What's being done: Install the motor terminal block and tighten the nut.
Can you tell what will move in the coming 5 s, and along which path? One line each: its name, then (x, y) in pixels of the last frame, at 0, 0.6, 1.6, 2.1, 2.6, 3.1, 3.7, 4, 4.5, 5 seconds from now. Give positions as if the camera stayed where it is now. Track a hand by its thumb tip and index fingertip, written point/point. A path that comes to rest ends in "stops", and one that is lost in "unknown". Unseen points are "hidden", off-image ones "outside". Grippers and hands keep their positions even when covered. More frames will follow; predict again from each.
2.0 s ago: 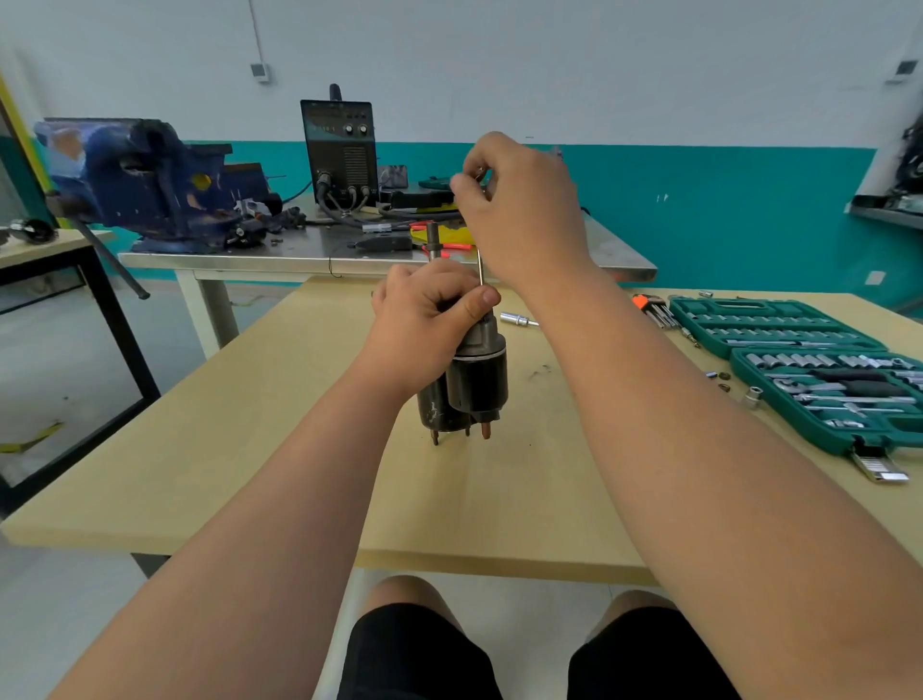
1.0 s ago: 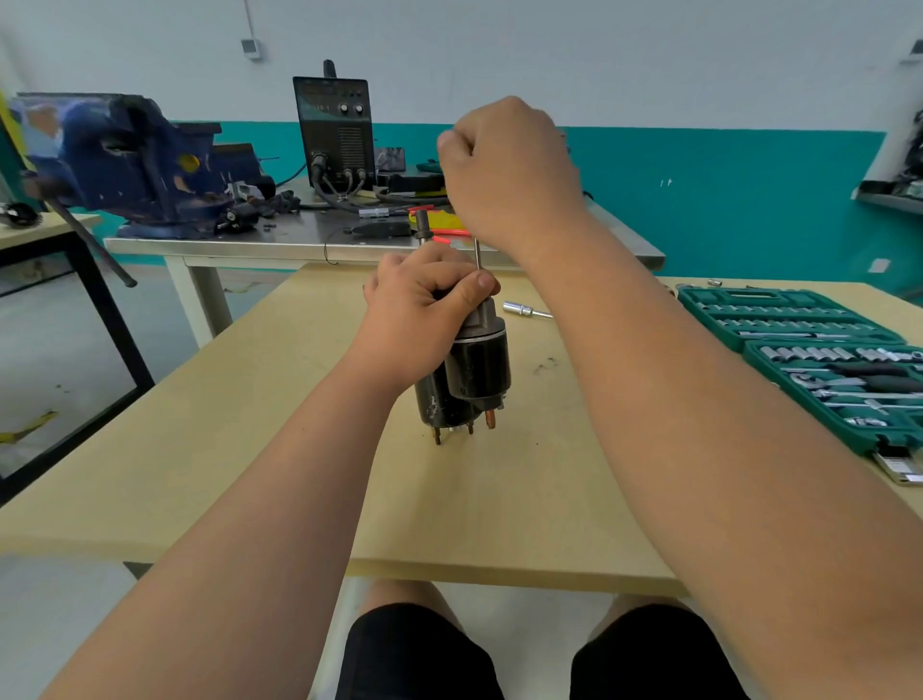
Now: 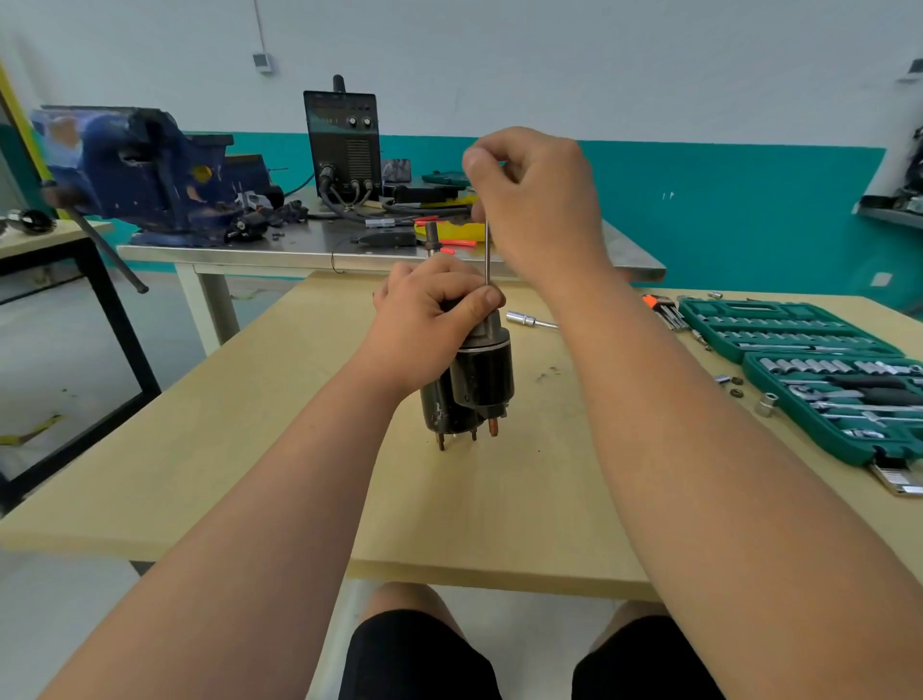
silver hex key: (487, 242) (479, 232) (486, 234) (488, 258) (491, 277) (486, 226) (484, 232) (483, 237) (489, 236) (494, 235)
left hand: (497, 285)/(510, 296) (496, 286)/(511, 301) (492, 282)/(507, 292) (495, 289)/(510, 299) (496, 289)/(513, 302) (493, 289)/(508, 300) (483, 280)/(509, 297) (456, 265)/(495, 293) (494, 294)/(496, 312) (493, 286)/(499, 299)
right hand: (476, 149)/(461, 167) (473, 157)/(481, 177) (472, 143)/(469, 182) (468, 146)/(458, 193) (481, 183)/(469, 179) (463, 153)/(442, 170) (466, 154)/(446, 175) (466, 156)/(442, 185) (473, 157)/(462, 152) (475, 150)/(477, 194)

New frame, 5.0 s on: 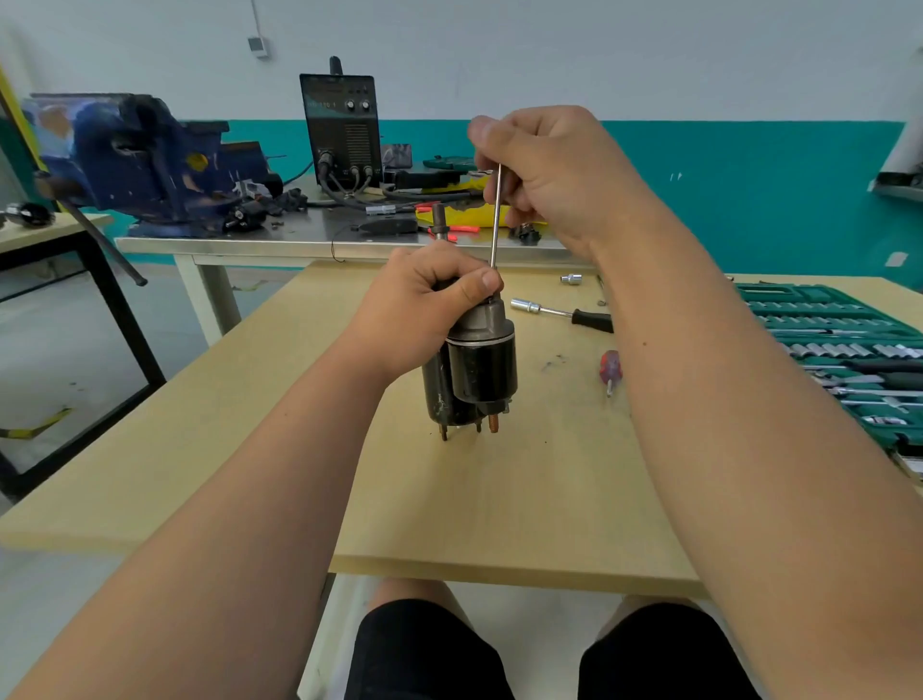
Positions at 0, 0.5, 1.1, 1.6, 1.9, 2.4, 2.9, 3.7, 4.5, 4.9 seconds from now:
silver hex key: (496, 217) (494, 237) (485, 209) (483, 271) (480, 211) (493, 266) (496, 212) (490, 218) (495, 221) (487, 237)
left hand: (496, 271)/(502, 285) (491, 273)/(497, 287) (491, 277)/(499, 292) (507, 302)/(496, 294) (493, 286)/(494, 297) (501, 285)/(502, 295) (500, 288)/(513, 293) (502, 286)/(517, 297) (503, 293)/(518, 309) (495, 281)/(511, 291)
right hand: (474, 125)/(477, 172) (476, 142)/(461, 175) (469, 148)/(440, 160) (476, 133)/(487, 147) (485, 114)/(434, 141) (475, 137)/(458, 161) (470, 138)/(444, 152) (503, 132)/(456, 149) (474, 146)/(440, 162) (481, 132)/(506, 156)

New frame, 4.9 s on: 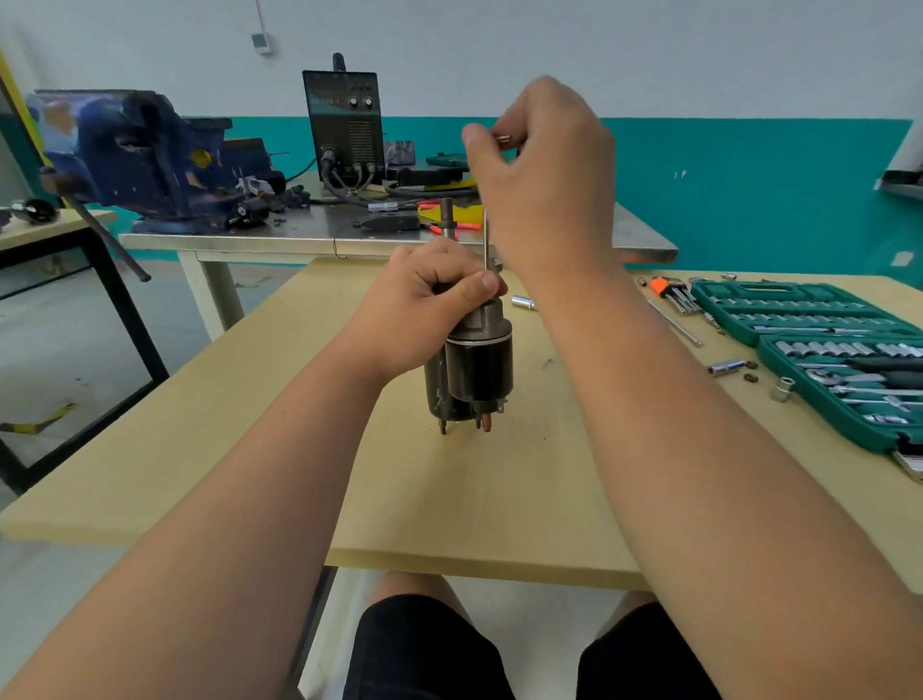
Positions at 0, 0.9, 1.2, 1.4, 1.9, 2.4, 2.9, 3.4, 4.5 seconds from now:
silver hex key: (486, 234) (491, 236) (491, 236) (492, 225) (480, 319) (491, 222) (477, 234) (493, 236) (504, 231)
left hand: (494, 278)/(510, 287) (502, 280)/(519, 292) (498, 288)/(515, 306) (494, 286)/(512, 305) (492, 273)/(507, 305) (492, 281)/(501, 302) (504, 276)/(506, 302) (496, 275)/(500, 297) (489, 289)/(485, 316)
right hand: (481, 129)/(505, 153) (461, 158)/(473, 184) (458, 133)/(444, 191) (455, 143)/(416, 180) (469, 139)/(461, 172) (476, 140)/(455, 163) (471, 138)/(477, 175) (481, 136)/(473, 163) (490, 149)/(452, 179)

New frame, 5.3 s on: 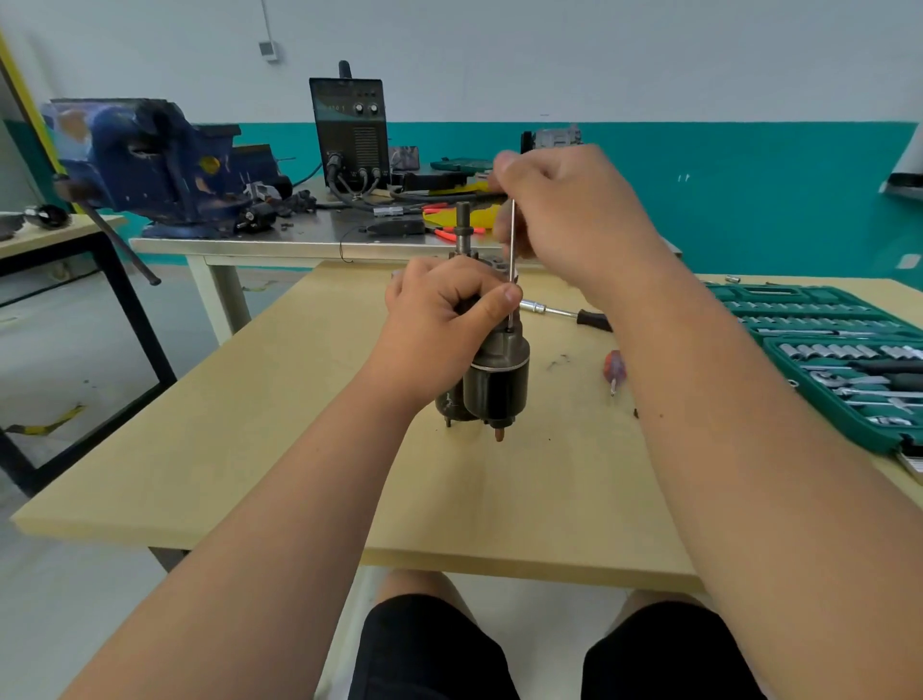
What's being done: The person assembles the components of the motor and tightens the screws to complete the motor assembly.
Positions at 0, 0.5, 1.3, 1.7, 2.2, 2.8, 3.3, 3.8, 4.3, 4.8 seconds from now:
starter motor: (485, 365) (486, 356) (484, 349) (485, 347) (486, 348) (484, 349) (488, 350) (481, 346) (481, 348) (492, 353)
silver hex key: (512, 242) (519, 276) (516, 283) (513, 289) (511, 287) (514, 293) (518, 303) (505, 294) stops
left hand: (517, 284)/(519, 307) (496, 287)/(527, 287) (505, 312)/(523, 287) (514, 324)/(521, 285) (523, 335)/(478, 300) (518, 335)/(472, 303) (523, 337)/(481, 305) (515, 328)/(482, 290) (519, 326)/(476, 292) (534, 301)/(510, 283)
right hand: (499, 161)/(484, 204) (517, 268)/(507, 284) (504, 283)/(493, 290) (507, 283)/(495, 289) (507, 282)/(496, 284) (509, 284)/(504, 285) (509, 284)/(500, 300) (498, 279)/(488, 296) (497, 281)/(496, 299) (517, 281)/(525, 265)

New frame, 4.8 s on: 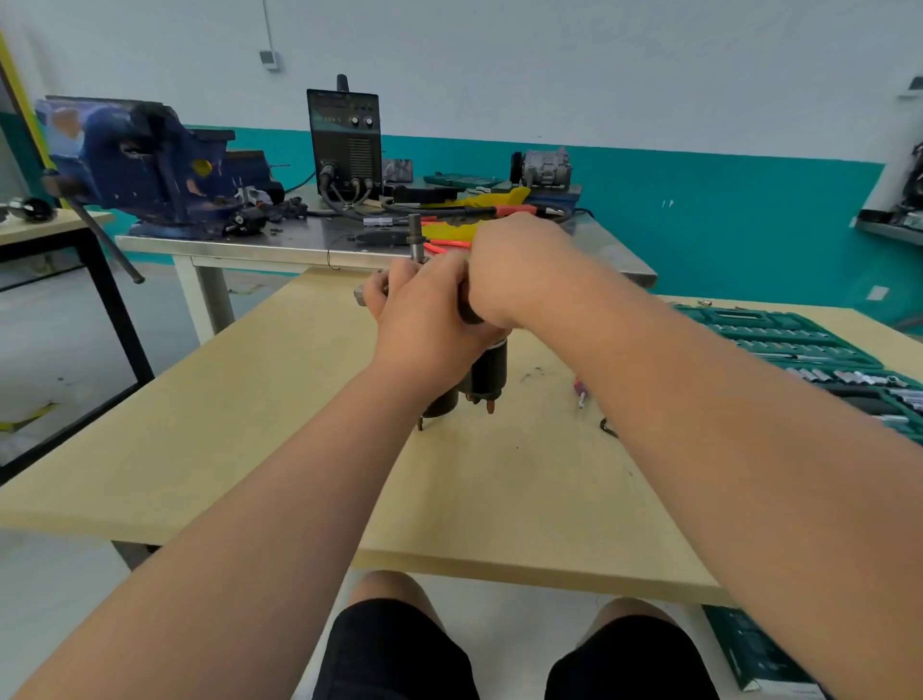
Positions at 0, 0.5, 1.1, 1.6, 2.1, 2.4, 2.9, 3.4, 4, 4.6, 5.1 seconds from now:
starter motor: (461, 361) (449, 348) (447, 353) (447, 351) (447, 354) (447, 355) (448, 355) (444, 329) (444, 336) (448, 336) (442, 330)
silver hex key: (475, 301) (473, 295) (473, 306) (471, 292) (471, 306) (473, 311) (473, 317) (487, 351) (467, 354) hidden hidden
left hand: (503, 313)/(481, 296) (485, 325)/(438, 299) (482, 332)/(437, 303) (479, 333)/(435, 303) (479, 337)/(436, 306) (481, 339)/(438, 308) (477, 342)/(437, 306) (470, 352)/(446, 327) (454, 273)/(444, 251) (451, 267)/(435, 254) (448, 269)/(426, 254)
right hand: (488, 294)/(496, 279) (467, 275)/(461, 297) (468, 294)/(460, 310) (469, 289)/(445, 285) (465, 298)/(448, 303) (469, 305)/(454, 312) (466, 303)/(454, 310) (470, 359)/(468, 365) (463, 346)/(455, 347) (472, 349)/(463, 344) (462, 348)/(456, 327)

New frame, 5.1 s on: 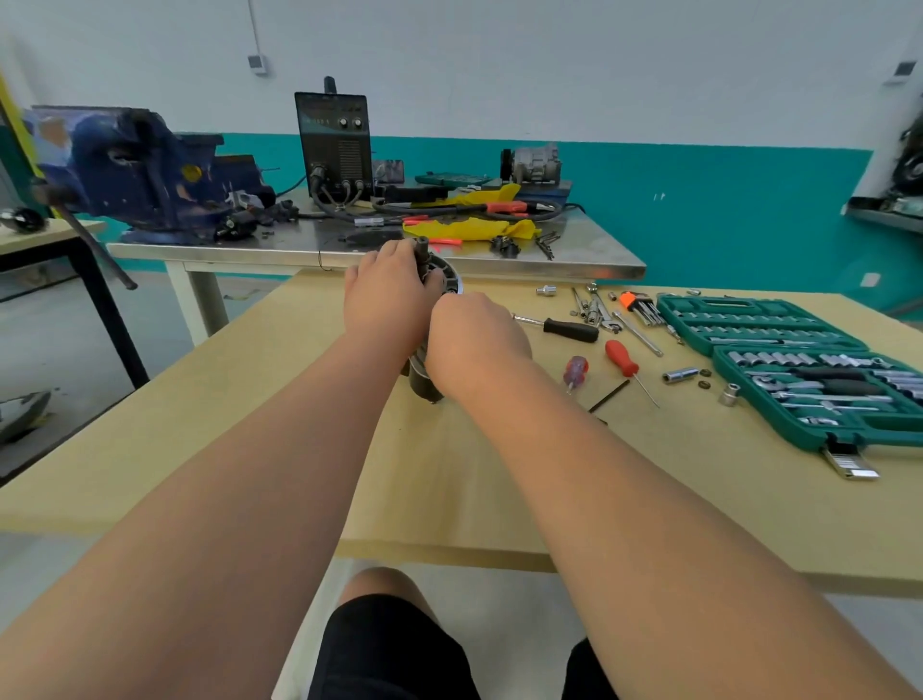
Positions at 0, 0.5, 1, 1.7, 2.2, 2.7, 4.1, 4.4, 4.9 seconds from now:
starter motor: (430, 325) (424, 321) (431, 321) (433, 325) (404, 333) (417, 283) (495, 318) (494, 317) (502, 314)
small dark nut: (704, 385) (704, 385) (704, 385) hidden hidden (519, 379) hidden (539, 228) (540, 240)
left hand: (434, 264)/(412, 251) (417, 275)/(432, 261) (434, 269)/(408, 225) (441, 275)/(424, 241) (377, 288)/(378, 298) (356, 253)/(375, 252) (502, 268)/(480, 242) (494, 264)/(478, 247) (509, 266)/(495, 244)
right hand: (448, 341)/(443, 321) (534, 358)/(528, 371) (509, 303)/(503, 340) (685, 371)/(686, 355) (699, 374)/(695, 369) (530, 344)/(508, 354) (581, 246)/(575, 225) (534, 233)/(532, 230) (534, 243)/(529, 252)

